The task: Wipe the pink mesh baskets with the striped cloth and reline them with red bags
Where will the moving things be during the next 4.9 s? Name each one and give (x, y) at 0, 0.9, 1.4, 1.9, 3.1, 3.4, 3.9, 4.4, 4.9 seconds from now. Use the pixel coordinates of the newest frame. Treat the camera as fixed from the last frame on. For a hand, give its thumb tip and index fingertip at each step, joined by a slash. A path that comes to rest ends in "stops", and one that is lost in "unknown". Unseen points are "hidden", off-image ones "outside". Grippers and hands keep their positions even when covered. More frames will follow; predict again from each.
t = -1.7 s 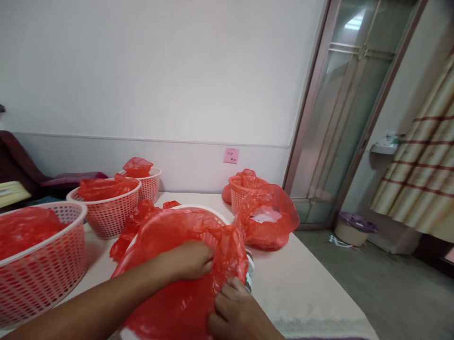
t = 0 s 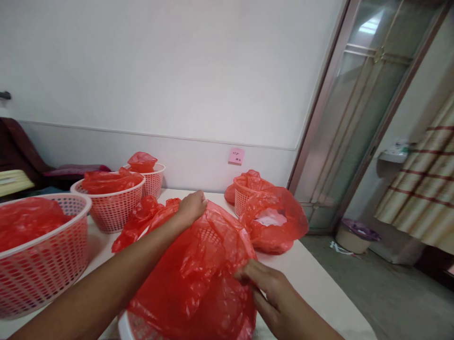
pink mesh basket: (186, 276) (196, 280) (198, 276) (202, 275) (203, 264) (199, 264) (201, 260) (190, 261) (189, 263)
red plastic bag: (193, 271) (197, 274) (200, 270) (205, 270) (209, 252) (205, 253) (208, 243) (196, 241) (193, 241)
left hand: (208, 201)/(203, 201) (190, 201)/(184, 206) (169, 207)/(159, 215) unknown
right hand: (251, 287)/(238, 291) (245, 241)/(236, 224) (243, 238)/(234, 228) (244, 239)/(236, 224) (243, 234)/(237, 224) (242, 233)/(236, 224) (241, 233)/(235, 227) (238, 236)/(236, 246) (235, 239)/(239, 251)

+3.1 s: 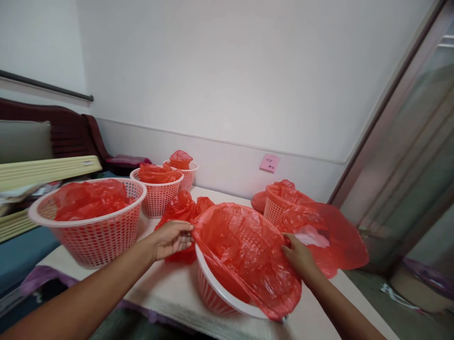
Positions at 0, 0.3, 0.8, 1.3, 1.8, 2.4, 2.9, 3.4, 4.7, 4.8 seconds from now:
pink mesh basket: (238, 267) (238, 266) (236, 263) (233, 261) (232, 262) (234, 262) (238, 259) (237, 258) stops
red plastic bag: (245, 257) (245, 257) (243, 248) (238, 243) (236, 242) (240, 243) (241, 247) (240, 247) (240, 242) (241, 242)
right hand: (284, 247)/(277, 235) (284, 246)/(276, 235) (281, 245)/(274, 237) (284, 248)/(280, 258) (282, 251)/(284, 265) (284, 277)/(281, 282) (272, 293)/(274, 295) (267, 295)/(265, 303) (231, 283)/(225, 286) (231, 283)/(225, 287)

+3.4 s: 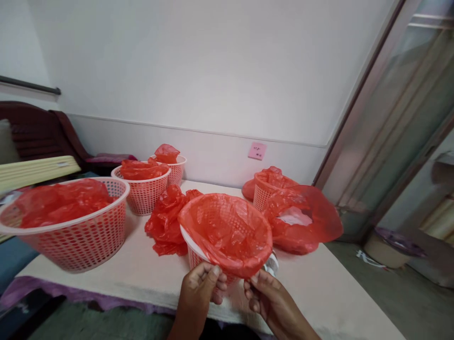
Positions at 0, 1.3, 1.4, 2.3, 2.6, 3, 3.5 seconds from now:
left hand: (221, 264)/(220, 276) (200, 256)/(203, 265) (202, 256)/(204, 266) (190, 257)/(185, 254) (178, 245)/(181, 247) (184, 233)/(182, 242) (186, 242)/(183, 245)
right hand: (252, 273)/(251, 282) (215, 267)/(210, 271) (215, 268)/(209, 272) (219, 267)/(208, 265) stops

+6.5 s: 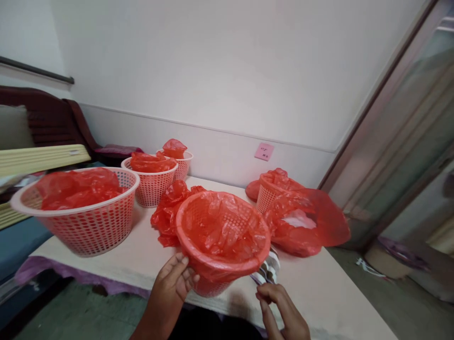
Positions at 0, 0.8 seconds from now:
left hand: (190, 257)/(187, 255) (218, 271)/(212, 270)
right hand: (263, 301)/(258, 294) (262, 264)/(261, 269)

